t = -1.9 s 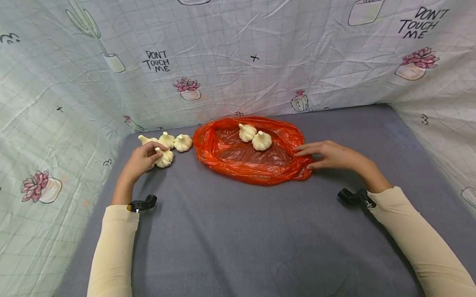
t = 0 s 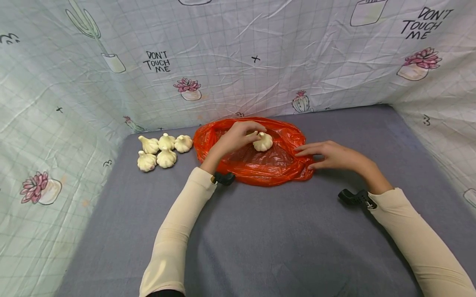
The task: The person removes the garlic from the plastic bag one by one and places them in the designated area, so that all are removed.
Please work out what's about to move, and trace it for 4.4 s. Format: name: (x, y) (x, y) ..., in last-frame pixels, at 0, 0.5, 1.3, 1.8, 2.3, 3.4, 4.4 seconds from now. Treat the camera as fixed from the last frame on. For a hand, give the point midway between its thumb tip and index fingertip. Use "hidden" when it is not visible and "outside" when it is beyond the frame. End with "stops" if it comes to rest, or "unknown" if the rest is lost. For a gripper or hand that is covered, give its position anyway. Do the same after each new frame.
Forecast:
white garlic bulb: (263, 142) (264, 142) (268, 143) (267, 145) (266, 143) (252, 146) (234, 149)
left hand: (262, 134) (267, 137) (274, 140) (273, 139) (272, 138) (257, 142) (238, 145)

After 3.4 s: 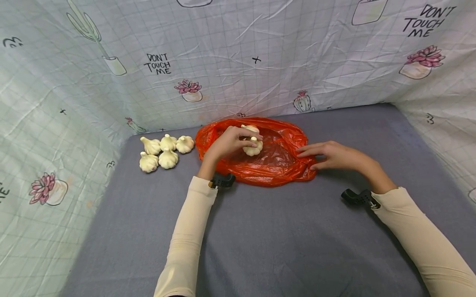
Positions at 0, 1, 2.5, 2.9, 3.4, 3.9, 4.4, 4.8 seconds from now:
white garlic bulb: (253, 147) (235, 150) (205, 157) (198, 158) (187, 157) stops
left hand: (258, 143) (239, 146) (208, 153) (201, 154) (189, 153) stops

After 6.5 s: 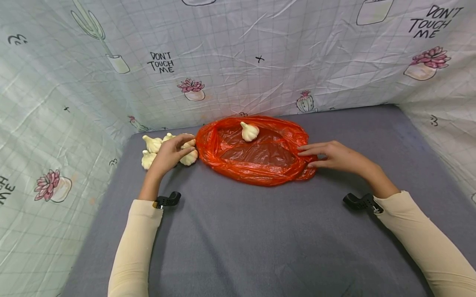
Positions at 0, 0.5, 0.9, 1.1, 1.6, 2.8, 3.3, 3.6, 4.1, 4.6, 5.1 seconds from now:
left hand: (193, 142) (214, 132) (230, 127) (236, 125) (243, 125) (260, 128) (259, 129) (256, 130) (257, 131) (256, 132) (252, 134)

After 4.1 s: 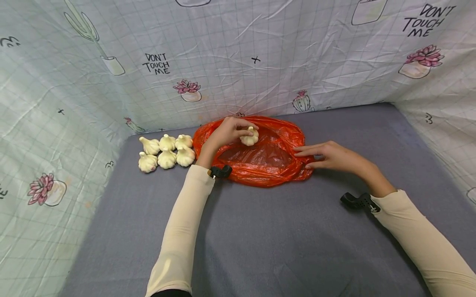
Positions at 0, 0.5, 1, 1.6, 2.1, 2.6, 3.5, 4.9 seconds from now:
white garlic bulb: (249, 136) (249, 138) (245, 140) (238, 143) (233, 144) (228, 146) (212, 152) (168, 170)
left hand: (253, 131) (253, 133) (249, 134) (243, 137) (238, 140) (232, 142) (216, 148) (168, 165)

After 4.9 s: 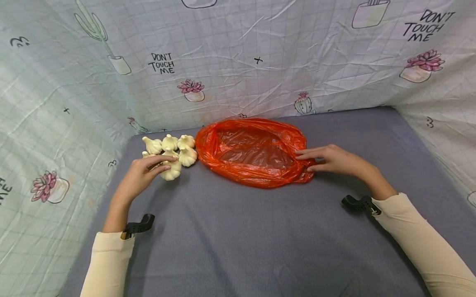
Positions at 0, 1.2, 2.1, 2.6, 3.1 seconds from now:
white garlic bulb: (170, 169) (147, 174) (142, 180) stops
left hand: (170, 164) (146, 169) (140, 174) stops

